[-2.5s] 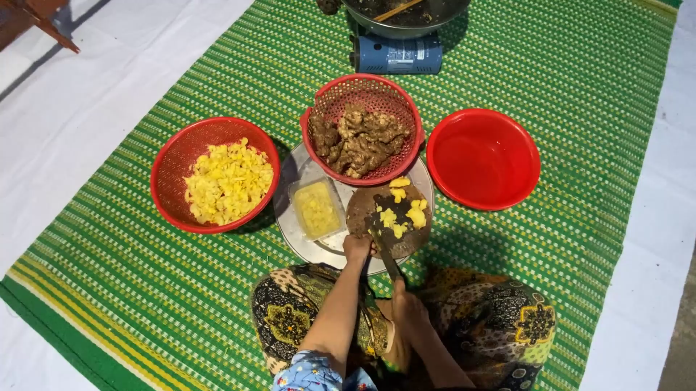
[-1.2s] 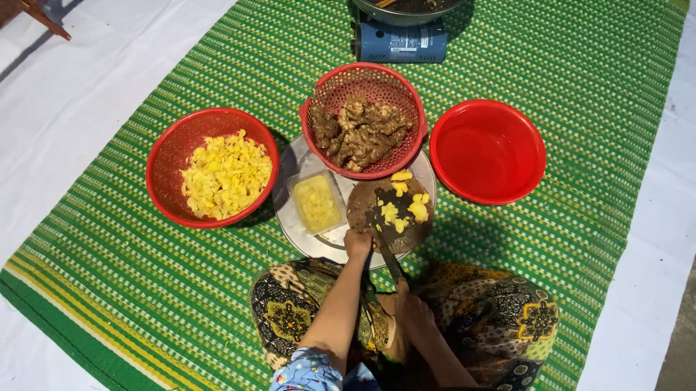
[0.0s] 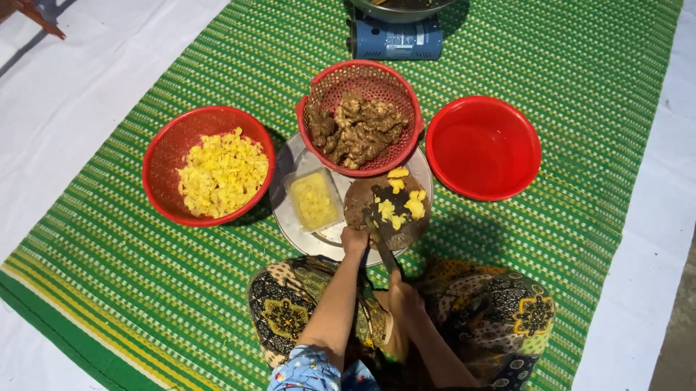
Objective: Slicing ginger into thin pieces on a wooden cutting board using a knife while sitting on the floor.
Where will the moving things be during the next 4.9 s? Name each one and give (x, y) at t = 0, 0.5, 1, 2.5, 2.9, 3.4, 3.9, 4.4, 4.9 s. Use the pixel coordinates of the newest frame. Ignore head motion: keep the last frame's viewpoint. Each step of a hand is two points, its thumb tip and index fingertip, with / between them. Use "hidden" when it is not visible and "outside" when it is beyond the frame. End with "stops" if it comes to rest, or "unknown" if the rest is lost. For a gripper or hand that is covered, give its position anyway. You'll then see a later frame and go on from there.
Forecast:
right hand: (395, 277)/(394, 285) (396, 290)/(399, 277) (393, 298)/(400, 284) (395, 292)/(396, 278) (402, 291)/(406, 280) (394, 302)/(402, 285) (393, 300)/(399, 283) (396, 295)/(399, 282) (395, 291)/(396, 280)

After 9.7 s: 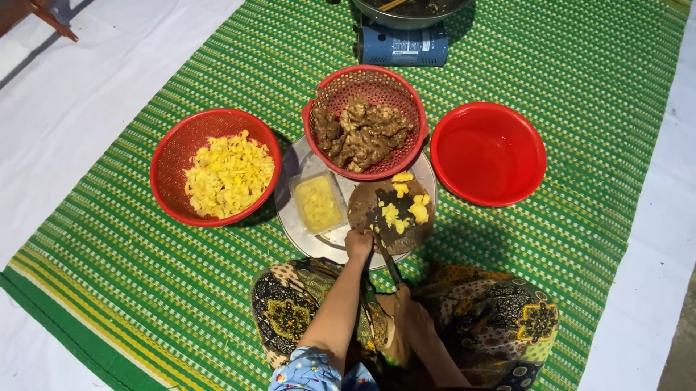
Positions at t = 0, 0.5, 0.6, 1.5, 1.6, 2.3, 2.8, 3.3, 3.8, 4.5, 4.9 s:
large dark-bladed knife: (390, 264) (392, 262) (392, 264) (389, 259) (389, 259) (391, 264) (389, 264) (386, 260) (387, 256) (395, 247) (398, 254)
small piece of ginger root: (373, 235) (373, 235) (373, 236) (371, 233) (370, 232) (372, 233) (371, 234) (368, 232) (369, 231) (370, 227) (373, 219)
left hand: (368, 234)/(369, 240) (370, 234)/(374, 239) (368, 234)/(373, 241) (366, 231)/(364, 228) (367, 230)/(365, 233) (366, 234)/(367, 235) (367, 234)/(368, 235) (366, 236)/(366, 238) (368, 233)/(366, 236) (365, 228)/(363, 231) (376, 216)/(371, 219)
right hand: (397, 305)/(403, 288) (396, 301)/(402, 289) (395, 303)/(404, 286) (395, 294)/(398, 285) (395, 297)/(399, 286) (399, 304)/(401, 292) (395, 305)/(399, 289) (396, 298)/(398, 290) (397, 294)/(401, 283) (401, 291)/(403, 276) (399, 299)/(407, 273)

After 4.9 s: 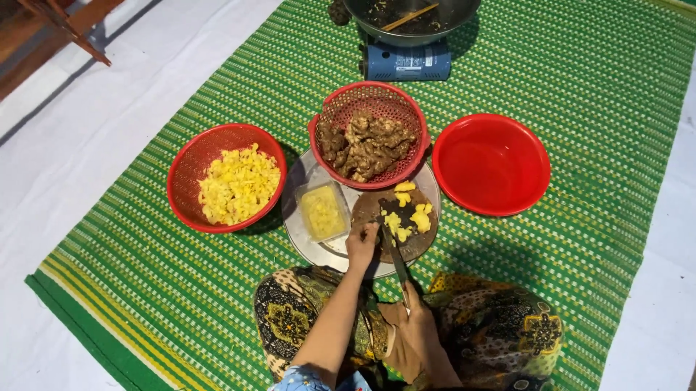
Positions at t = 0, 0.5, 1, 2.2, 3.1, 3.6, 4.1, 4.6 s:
left hand: (375, 226)/(371, 229) (383, 226)/(357, 203) (382, 223)/(361, 206) (366, 234)/(370, 235) (362, 238)/(367, 226) (365, 242)/(367, 240) stops
right hand: (401, 308)/(408, 282) (404, 316)/(410, 286) (408, 323)/(409, 290) (402, 307)/(408, 283) (401, 305)/(407, 282) (400, 306)/(407, 283) stops

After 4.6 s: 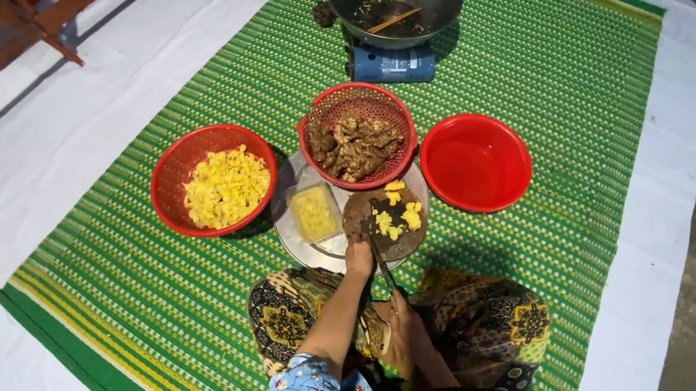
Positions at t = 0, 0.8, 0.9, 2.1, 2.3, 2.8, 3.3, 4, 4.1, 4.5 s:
left hand: (363, 248)/(364, 251) (363, 249)/(364, 239) (363, 249)/(364, 239) (360, 250)/(360, 250) (360, 250)/(360, 249) (358, 250)/(359, 251) (360, 250)/(360, 246) (359, 248)/(358, 236) (359, 249)/(358, 242) (359, 250)/(360, 250)
right hand: (393, 317)/(395, 291) (387, 317)/(389, 292) (386, 313)/(384, 290) (385, 313)/(383, 292) (385, 313)/(389, 291) (376, 299)/(384, 274) (384, 303)/(390, 283) (384, 310)/(388, 288) (383, 302)/(382, 286) (382, 303)/(384, 285)

